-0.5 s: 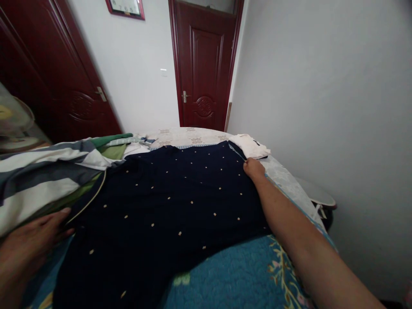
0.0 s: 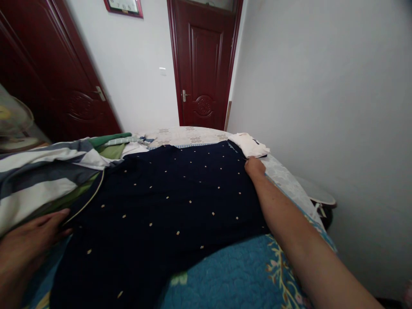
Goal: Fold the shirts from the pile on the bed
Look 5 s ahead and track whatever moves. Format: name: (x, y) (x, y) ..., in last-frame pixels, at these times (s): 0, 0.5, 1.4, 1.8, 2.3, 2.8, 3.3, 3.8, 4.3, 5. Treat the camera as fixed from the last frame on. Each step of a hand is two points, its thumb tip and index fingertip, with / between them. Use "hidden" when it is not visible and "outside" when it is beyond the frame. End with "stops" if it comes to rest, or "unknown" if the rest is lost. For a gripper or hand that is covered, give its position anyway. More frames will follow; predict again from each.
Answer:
navy polka-dot shirt: (167, 206) (195, 202) (185, 207) (184, 207) (185, 210) (177, 207) (177, 195) (189, 195) (194, 199) (179, 242)
right hand: (248, 161)/(250, 162) (245, 163)/(245, 162) (252, 189)/(251, 181) (259, 190)/(258, 184) (260, 191)/(258, 186) (261, 215)/(258, 207) (272, 205)/(264, 198) (280, 197)/(276, 192) (285, 203)/(280, 199) (318, 238)/(310, 233)

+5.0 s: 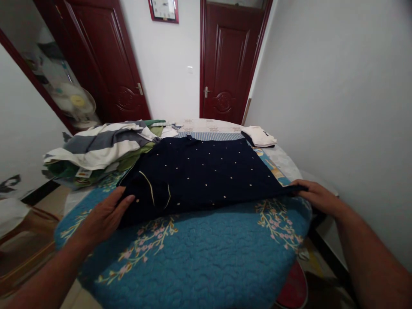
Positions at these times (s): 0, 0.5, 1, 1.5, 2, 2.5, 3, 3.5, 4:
navy polka-dot shirt: (201, 174) (207, 162) (207, 164) (207, 164) (202, 163) (200, 162) (195, 164) (197, 163) (197, 160)
left hand: (134, 198)/(132, 199) (151, 154)/(149, 157) (144, 173)/(144, 168) (140, 176)/(139, 173) (136, 176)/(134, 177) (162, 162)/(163, 155) (170, 160)/(172, 158) (171, 157)/(170, 154) (206, 175)/(206, 166)
right hand: (293, 193)/(289, 192) (262, 156)/(262, 159) unknown

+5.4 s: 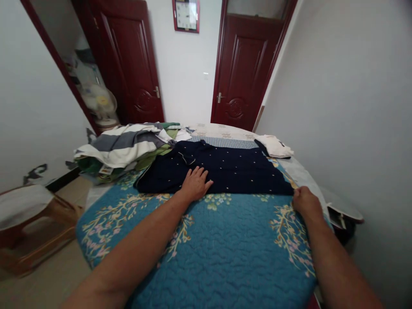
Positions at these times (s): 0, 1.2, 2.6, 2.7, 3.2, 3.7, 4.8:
navy polka-dot shirt: (216, 170) (215, 168) (222, 171) (223, 170) (223, 170) (222, 171) (208, 168)
left hand: (213, 182)/(209, 172) (192, 171)/(192, 163) (164, 162)/(167, 161) (177, 163)/(178, 161) (185, 174)/(173, 167) (186, 172)/(186, 162) (189, 175)/(180, 166)
right hand: (296, 191)/(298, 193) (200, 172)/(196, 169) (196, 170)/(200, 162) (196, 170)/(200, 162) (196, 170)/(200, 163) (196, 170)/(200, 162) (243, 174)/(248, 167)

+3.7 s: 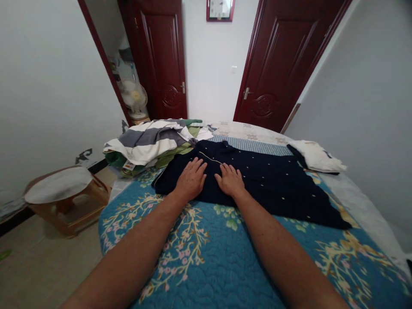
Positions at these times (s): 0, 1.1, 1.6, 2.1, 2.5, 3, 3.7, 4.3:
navy polka-dot shirt: (245, 179) (228, 173) (229, 174) (234, 173) stops
left hand: (203, 176)/(205, 165) (207, 179)/(197, 167) (206, 177)/(194, 166) (214, 186)/(207, 172) (208, 181)/(199, 169) (200, 185)/(190, 170) (220, 183)/(219, 170) (211, 175)/(204, 165)
right hand: (215, 174)/(220, 165) (270, 187)/(277, 178) (312, 187)/(317, 184) (236, 194)/(240, 181) (284, 192)/(292, 184) (308, 193)/(319, 190) (259, 182)/(265, 174) (306, 182)/(313, 183)

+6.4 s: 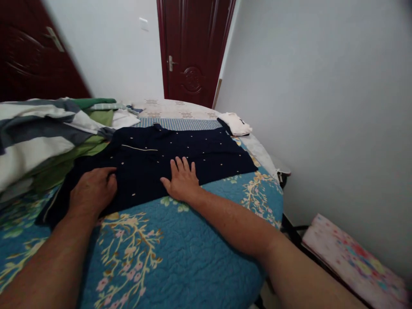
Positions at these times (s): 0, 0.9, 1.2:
right hand: (160, 179)/(171, 160) (247, 161)/(255, 160) (236, 161)/(239, 156)

